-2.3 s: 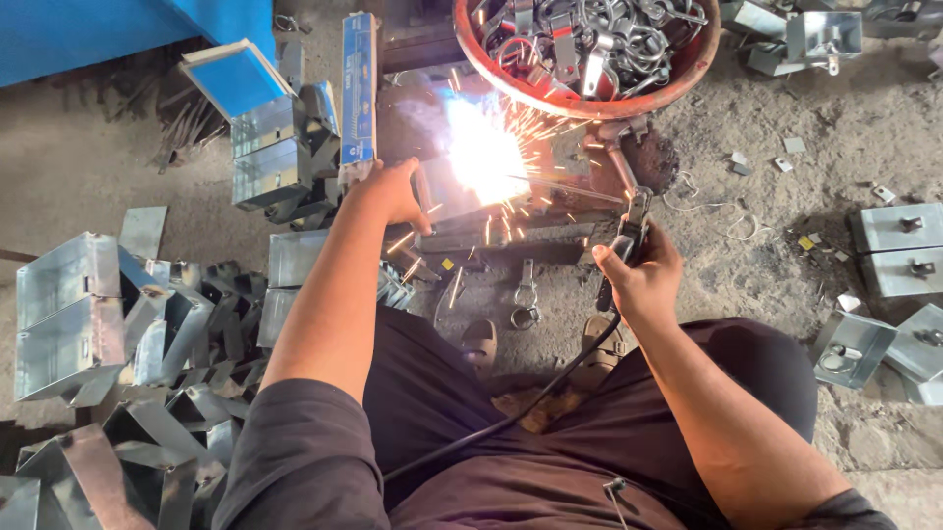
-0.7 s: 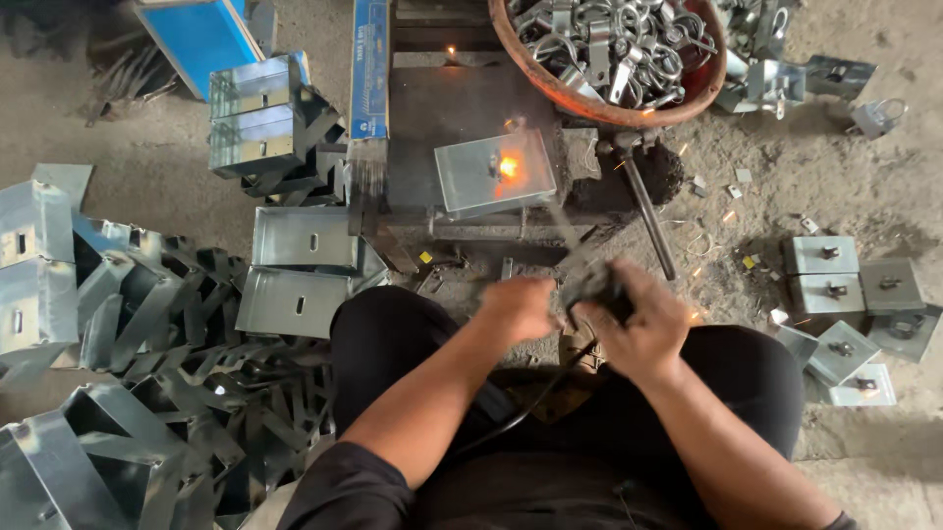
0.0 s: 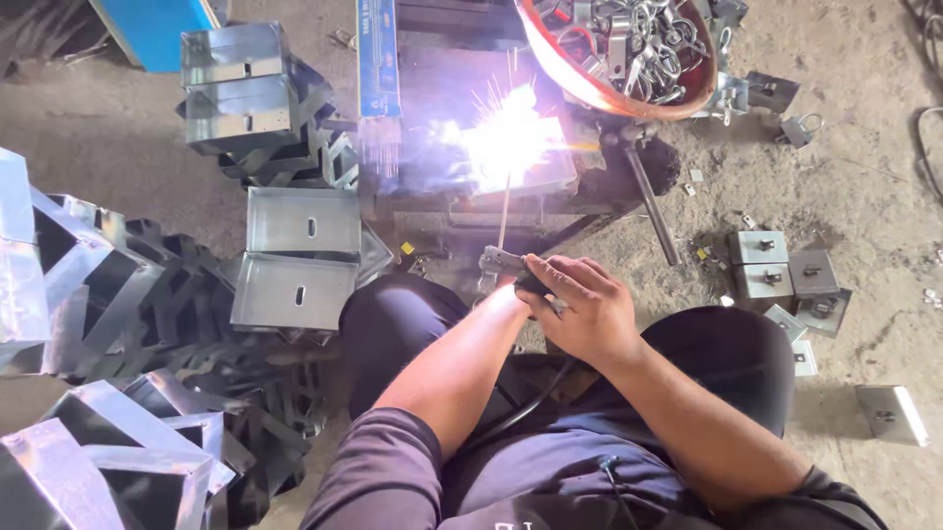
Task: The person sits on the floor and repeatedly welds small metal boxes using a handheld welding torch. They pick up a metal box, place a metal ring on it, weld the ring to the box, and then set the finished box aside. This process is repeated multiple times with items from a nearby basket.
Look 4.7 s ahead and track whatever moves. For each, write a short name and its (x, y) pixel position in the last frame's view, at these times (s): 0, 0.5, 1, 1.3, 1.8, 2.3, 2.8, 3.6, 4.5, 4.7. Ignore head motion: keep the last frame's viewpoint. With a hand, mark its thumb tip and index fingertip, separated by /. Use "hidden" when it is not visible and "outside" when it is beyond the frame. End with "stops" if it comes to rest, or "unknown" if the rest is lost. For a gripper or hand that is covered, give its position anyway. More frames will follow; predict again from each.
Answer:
black welding torch with electrode: (519, 271) (515, 261) (511, 265) (516, 268) (527, 257) (830, 299) (746, 405) (772, 395) stops
shallow galvanized metal box: (295, 293) (295, 293) (295, 293) (295, 293) (295, 293) (295, 293) hidden hidden (222, 297) (239, 280)
left hand: (579, 264)/(566, 245) (581, 259)/(571, 241) (577, 262)/(570, 245) (569, 295)/(564, 279) (564, 305)/(562, 291) (530, 215)/(516, 158) (497, 178)/(492, 118) (560, 240)/(559, 209) (298, 277)/(292, 277) (222, 246)/(223, 263)
right hand: (522, 294)/(529, 256) (518, 285)/(526, 247) (518, 290)/(522, 250) (521, 292)/(524, 254) (533, 276)/(545, 237) (873, 289)/(838, 282) (742, 403)/(714, 423) (803, 397)/(791, 406) (681, 218)/(688, 221) (690, 221)/(695, 223)

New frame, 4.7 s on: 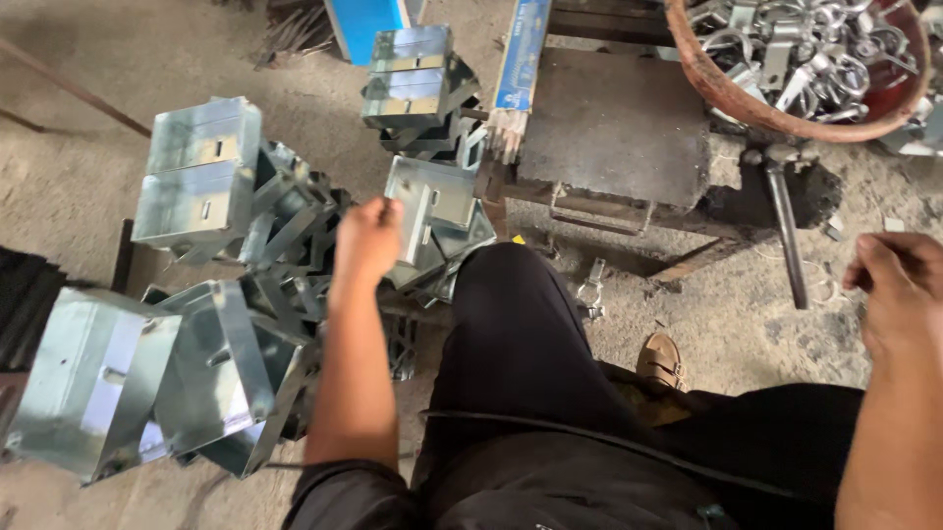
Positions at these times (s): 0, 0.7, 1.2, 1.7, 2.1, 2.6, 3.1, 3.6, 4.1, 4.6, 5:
shallow galvanized metal box: (408, 221) (676, 174) (633, 198) (623, 201) (616, 199) (627, 222) stops
metal ring with clasp: hidden hidden hidden hidden hidden (719, 64) (744, 140) (620, 183) stops
steel-handled hammer: (784, 222) (784, 222) (784, 222) (784, 222) (784, 222) (784, 222) (784, 222) (784, 222) (795, 224) (802, 203) (804, 220)
left hand: (398, 204)/(396, 218) (676, 180)/(647, 130) (610, 257)/(616, 245) outside (711, 341)/(709, 303) (720, 94)/(719, 56) (743, 134)/(726, 151) (633, 163)/(623, 167) (632, 159)/(620, 161) (629, 164)/(625, 155) (629, 168)/(627, 162)
right hand: (864, 251)/(871, 255) (707, 257)/(707, 250) (683, 258)/(694, 226) (648, 276)/(649, 242) (651, 268)/(657, 229) (750, 237)/(756, 224) (763, 241)/(823, 201) (862, 230)/outside (793, 269)/(817, 233) (786, 263)/(796, 256) (728, 269)/(733, 257)

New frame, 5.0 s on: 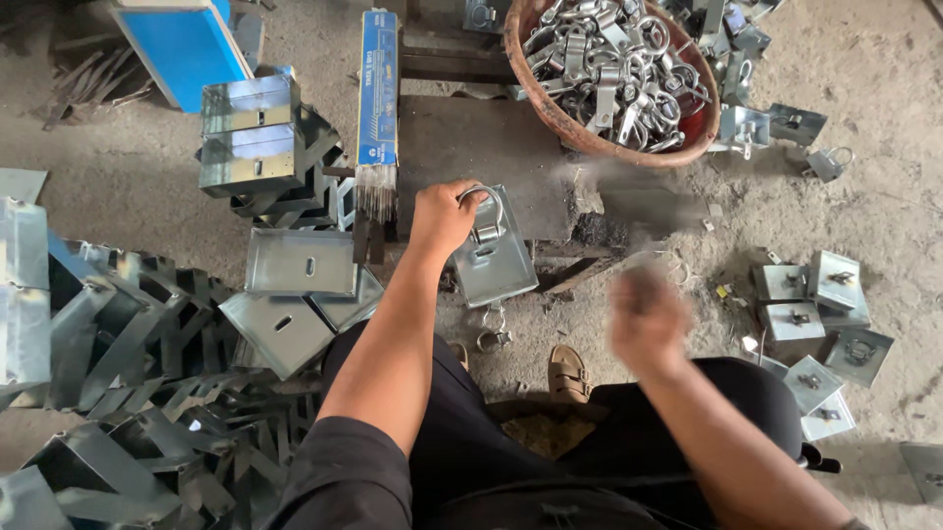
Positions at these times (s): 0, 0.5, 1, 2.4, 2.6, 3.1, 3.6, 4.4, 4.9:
black welding torch with electrode: (812, 458) (812, 458) (812, 458) (757, 425) (867, 383) (842, 271) (687, 268) (646, 255) (638, 258)
shallow galvanized metal box: (491, 250) (483, 237) (491, 187) (479, 178) (478, 184) (492, 176) stops
steel-handled hammer: (642, 236) (621, 239) (634, 217) (642, 238) stops
left hand: (485, 194)/(482, 188) (460, 199)/(454, 179) (471, 190)/(468, 191) (465, 158)/(462, 153) (474, 164)/(470, 162) (469, 158)/(470, 155) (468, 169)/(479, 160) (471, 161)/(473, 158) (474, 162)/(475, 157)
right hand: (592, 285)/(594, 271) (634, 265)/(647, 242) (639, 252)/(645, 228) (738, 400)/(732, 400) (809, 367)/(859, 353) (767, 240)/(740, 227) (617, 264)/(653, 247) (583, 263)/(603, 243) (577, 267)/(596, 249)

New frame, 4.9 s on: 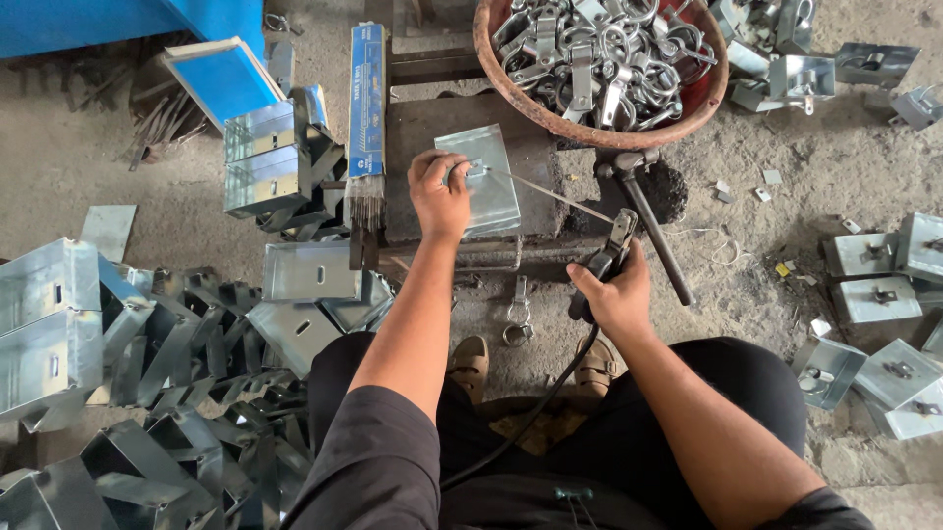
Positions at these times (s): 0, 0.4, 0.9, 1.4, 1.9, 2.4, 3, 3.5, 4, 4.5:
black welding torch with electrode: (606, 261) (602, 261) (600, 260) (599, 259) (618, 256) (642, 264) (694, 291) (698, 291) (636, 288) (628, 276)
shallow galvanized metal box: (477, 181) (476, 179) (474, 186) (475, 185) (476, 179) (464, 183) (460, 196) (492, 180) (491, 206) (485, 201)
left hand: (465, 165)/(464, 161) (459, 165)/(457, 159) (458, 166)/(455, 160) (454, 167)/(450, 157) (458, 161)/(432, 145) (491, 207)/(414, 196) (406, 250)/(472, 234) (460, 224)/(451, 198) (438, 258)/(434, 173) (439, 258)/(429, 170)
right hand: (574, 266)/(597, 245) (569, 267)/(599, 257) (569, 265)/(599, 257) (565, 264)/(596, 256) (589, 248)/(616, 229) (631, 235)/(651, 229) (688, 250)/(707, 248) (688, 257)/(713, 245) (610, 272)/(630, 249) (602, 273)/(621, 243)

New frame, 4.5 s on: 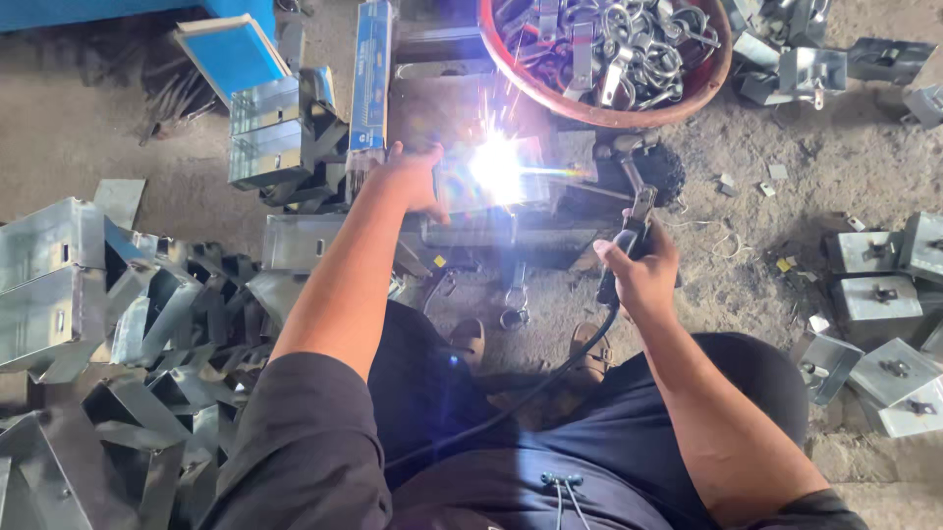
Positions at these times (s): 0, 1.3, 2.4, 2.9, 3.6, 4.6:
black welding torch with electrode: (626, 243) (626, 239) (512, 303) (499, 289) (499, 289) (491, 276)
left hand: (442, 228)/(436, 142) (443, 224)/(439, 139) (560, 319)/(558, 289) (571, 310)/(570, 275) (575, 304)/(576, 264) (565, 329)/(577, 285)
right hand: (602, 245)/(622, 217) (596, 244)/(620, 215) (467, 341)/(474, 297) (455, 320)/(457, 280) (456, 318)/(463, 278) (451, 300)/(459, 259)

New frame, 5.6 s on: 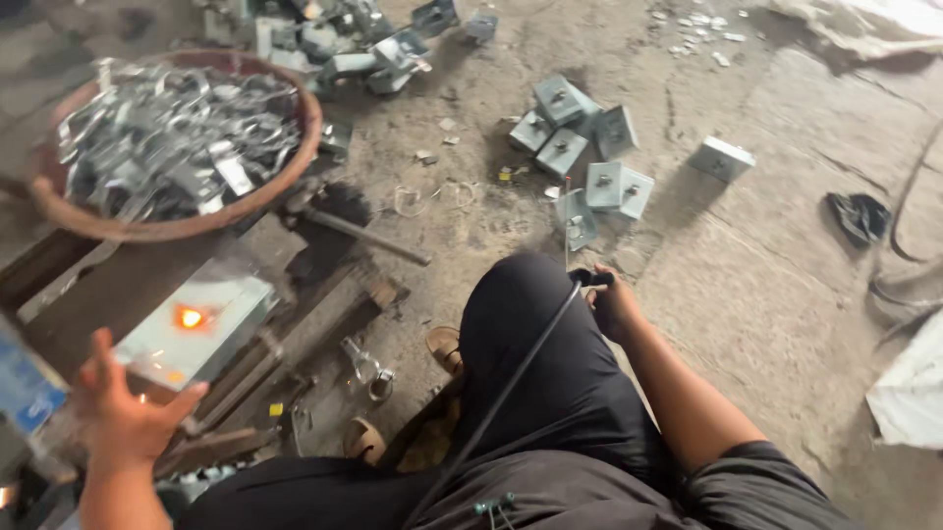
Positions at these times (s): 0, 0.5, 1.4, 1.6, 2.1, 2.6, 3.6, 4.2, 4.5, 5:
shallow galvanized metal box: (194, 324) (385, 226) (584, 148) stops
shallow galvanized metal box: outside outside outside outside outside outside (201, 388) (252, 385) (282, 368) (214, 384)
left hand: (202, 390)/(101, 329) (402, 237)/(394, 150) (178, 529)/outside outside (168, 524)/(155, 529) outside (247, 429)/(249, 414) (236, 290)/(221, 322) (234, 135)/(181, 125) (259, 215)/(271, 221)
right hand: (598, 260)/(590, 291) (632, 270)/(636, 304) (462, 191)/(459, 199) (391, 221)/(397, 225) (366, 229)/(368, 228) (335, 286)/(337, 284) (315, 349)/(295, 312) (317, 372)/(308, 334) (315, 369)/(314, 341) (331, 272)/(342, 211)

